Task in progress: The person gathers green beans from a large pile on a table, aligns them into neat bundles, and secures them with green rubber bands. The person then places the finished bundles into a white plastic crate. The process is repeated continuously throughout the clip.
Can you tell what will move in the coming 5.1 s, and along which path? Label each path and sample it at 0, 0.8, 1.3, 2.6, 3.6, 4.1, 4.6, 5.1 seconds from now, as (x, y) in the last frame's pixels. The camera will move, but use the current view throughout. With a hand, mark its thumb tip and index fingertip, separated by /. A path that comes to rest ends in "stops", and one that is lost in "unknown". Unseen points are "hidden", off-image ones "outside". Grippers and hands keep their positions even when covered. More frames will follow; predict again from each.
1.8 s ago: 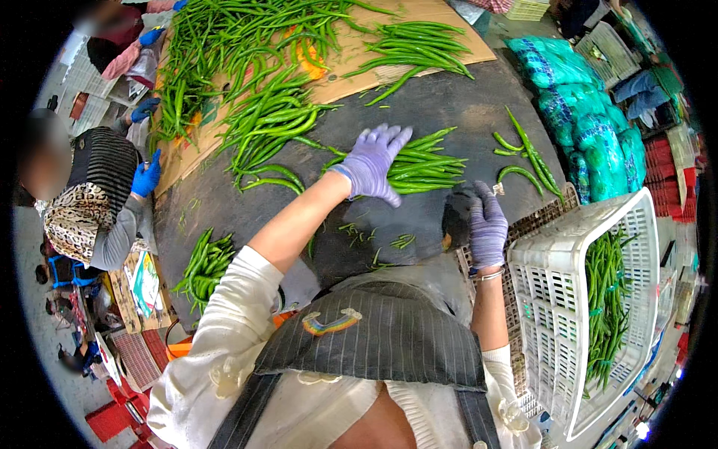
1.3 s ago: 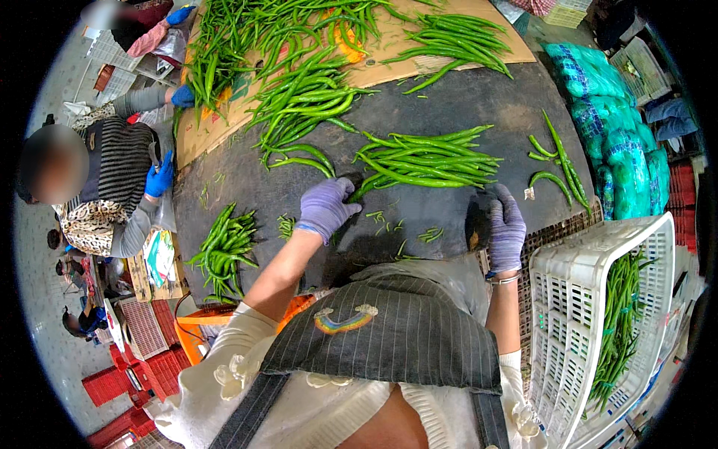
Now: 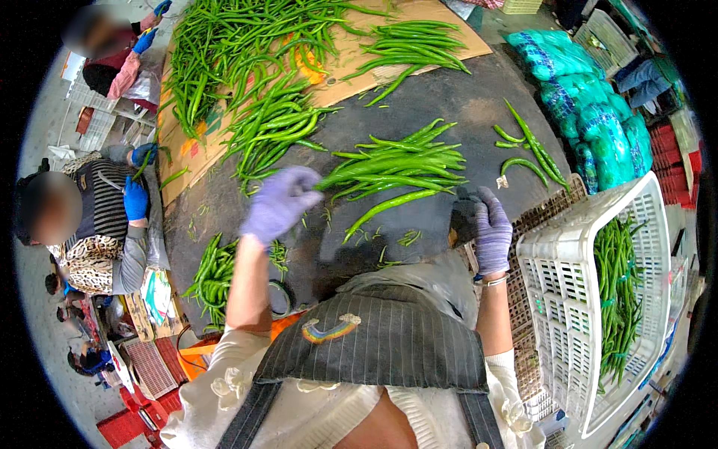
bundle of long green peppers: (393, 168) (408, 159) (406, 163) (399, 169) (403, 166) (400, 159) (401, 151) (395, 148)
roll of green tape: hidden (464, 209) (459, 206) (419, 214) (415, 214) (420, 210) (420, 201) (423, 170)
left hand: (314, 199)/(311, 180) (403, 191)/(411, 130) (425, 188)/(431, 146) (406, 134)/(400, 130) (393, 190)/(405, 135) (395, 173)/(396, 136) (397, 170)/(391, 134) (392, 165)/(384, 134)
right hand: (479, 205)/(480, 192) (466, 215)/(468, 199) (454, 220)/(462, 184) (416, 228)/(425, 197) (412, 224)/(419, 198) (421, 220)/(425, 195) (421, 208)/(421, 185) (466, 149)/(462, 142)

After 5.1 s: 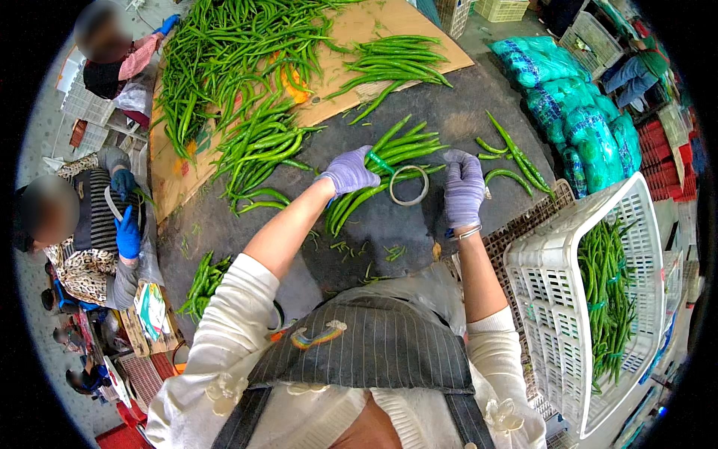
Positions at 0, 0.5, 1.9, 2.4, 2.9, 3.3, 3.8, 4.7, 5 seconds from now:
bundle of long green peppers: (379, 165) (380, 165) (379, 162) (383, 163) (394, 160) (407, 159) (404, 168) (393, 171) (411, 234)
roll of green tape: (408, 185) (404, 187) (397, 208) (416, 185) (445, 182) (433, 169) (437, 177) (444, 197) (464, 157)
left hand: (377, 181)/(370, 150) (377, 182)/(369, 150) (378, 181)/(372, 149) (387, 181)/(394, 167) (395, 176)/(385, 156) (409, 176)/(389, 153) (411, 180)/(418, 166) (396, 199)/(407, 170) (380, 239)/(407, 214)
right hand: (449, 163)/(446, 157) (427, 160)/(431, 161) (406, 207)/(411, 190) (415, 183)/(418, 174) (436, 186)/(447, 172) (425, 176)/(438, 170) (402, 176)/(423, 164) (438, 200)/(439, 182) (459, 173)/(451, 162)

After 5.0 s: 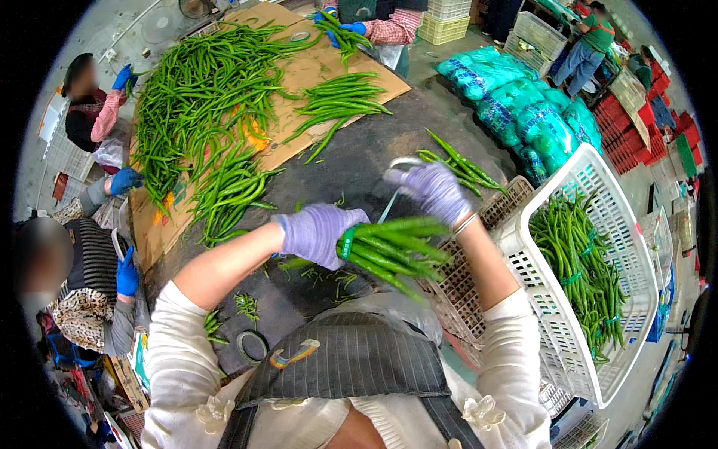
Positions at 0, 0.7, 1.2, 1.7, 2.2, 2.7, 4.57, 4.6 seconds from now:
bundle of long green peppers: (361, 245) (393, 189) (409, 213) (392, 210) (407, 225) (383, 207) (405, 227) (405, 225)
roll of green tape: (405, 173) (415, 207) hidden hidden hidden hidden hidden hidden
left hand: (340, 258)/(361, 232) (394, 213)/(398, 172) (410, 222)/(412, 183) (393, 235)/(407, 203) (400, 243)/(406, 197) (380, 230)/(392, 208) (408, 244)/(420, 222) (407, 244)/(420, 222)
right hand: (403, 188)/(394, 180) (415, 207)/(413, 195) (415, 234)/(416, 221) (419, 250)/(426, 234) (418, 242)/(412, 230) (415, 238)/(415, 223) (427, 233)/(418, 225) (426, 231)/(413, 224)

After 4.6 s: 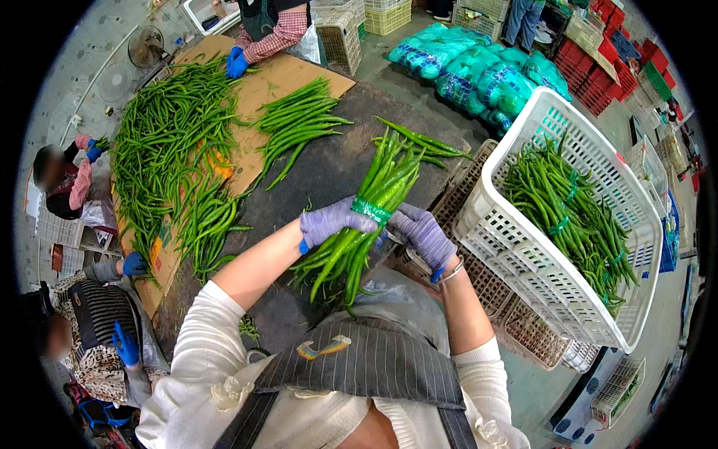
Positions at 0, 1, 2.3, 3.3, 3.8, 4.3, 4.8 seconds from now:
bundle of long green peppers: (370, 212) (360, 197) (600, 242) hidden hidden hidden hidden
bundle of long green peppers: hidden hidden hidden hidden (219, 246) (219, 237) (237, 238)
left hand: (375, 230)/(387, 207) (351, 207)/(385, 201) (611, 238)/(608, 216) (301, 315)/(297, 305) (237, 288)/(231, 268) (238, 253)/(214, 231) (243, 251)/(222, 231)
right hand: (392, 213)/(380, 210) (376, 191)/(375, 186) (448, 301)/(445, 295) (345, 221)/(336, 218) (346, 220)/(341, 217) (353, 224)/(348, 218) (354, 223)/(347, 216)

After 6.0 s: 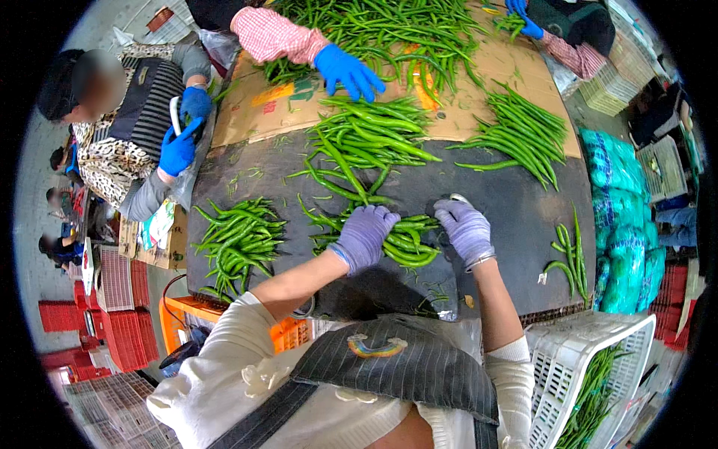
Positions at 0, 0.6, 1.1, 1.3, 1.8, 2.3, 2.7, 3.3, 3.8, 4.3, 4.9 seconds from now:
roll of green tape: (459, 205) (382, 168) (434, 179) (407, 173) (416, 184) (447, 218) (532, 270) (516, 278) (522, 308) (508, 306) (462, 313)
bundle of long green peppers: (384, 236) (372, 240) (378, 238) (376, 239) (377, 240) (387, 237) (464, 225) (479, 228) (486, 236) (490, 247) (490, 247)
left hand: (379, 247)/(394, 217) (386, 245)/(397, 220) (382, 252)/(380, 215) (384, 255)/(379, 218) (382, 255)/(387, 213) (381, 253)/(396, 203) (456, 240)/(478, 194) (464, 249)/(496, 206) (463, 261)/(505, 209) (489, 277)/(521, 237) (485, 225)/(483, 218)
right hand: (438, 213)/(437, 205) (365, 200)/(367, 192) (411, 191)/(411, 185) (379, 197)/(383, 187) (403, 216)/(401, 202) (421, 234)/(422, 224) (528, 270)/(534, 258) (500, 272)/(513, 262) (518, 309)/(533, 297) (498, 317)/(519, 292) (462, 327)/(476, 300)

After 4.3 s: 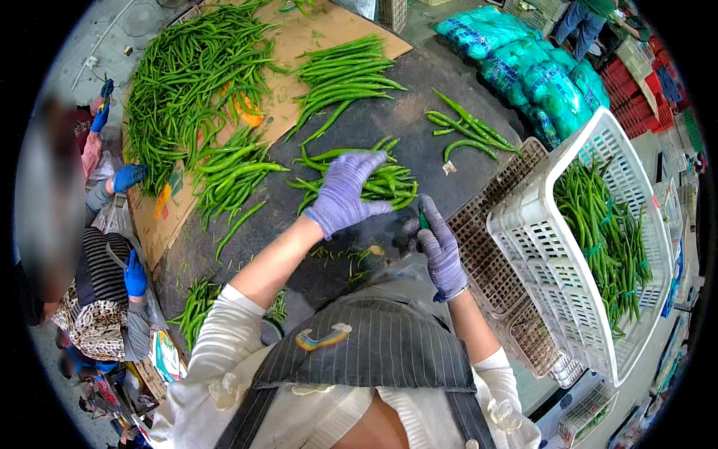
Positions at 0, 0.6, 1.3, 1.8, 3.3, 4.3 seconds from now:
roll of green tape: (424, 217) (386, 254) (380, 237) (383, 237) (382, 211) (418, 170)
bundle of long green peppers: (365, 183) (365, 183) (365, 183) (359, 181) (371, 166) (375, 170)
left hand: (387, 207)/(382, 153) (347, 171)/(343, 167) (361, 154)/(353, 149) (347, 220)/(348, 192) (375, 181)/(364, 148) (389, 190)/(396, 173)
right hand: (422, 233)/(426, 197) (394, 265)/(393, 234) (381, 246)/(384, 221) (382, 244)/(385, 219) (383, 223)/(383, 197) (402, 165)/(410, 150)

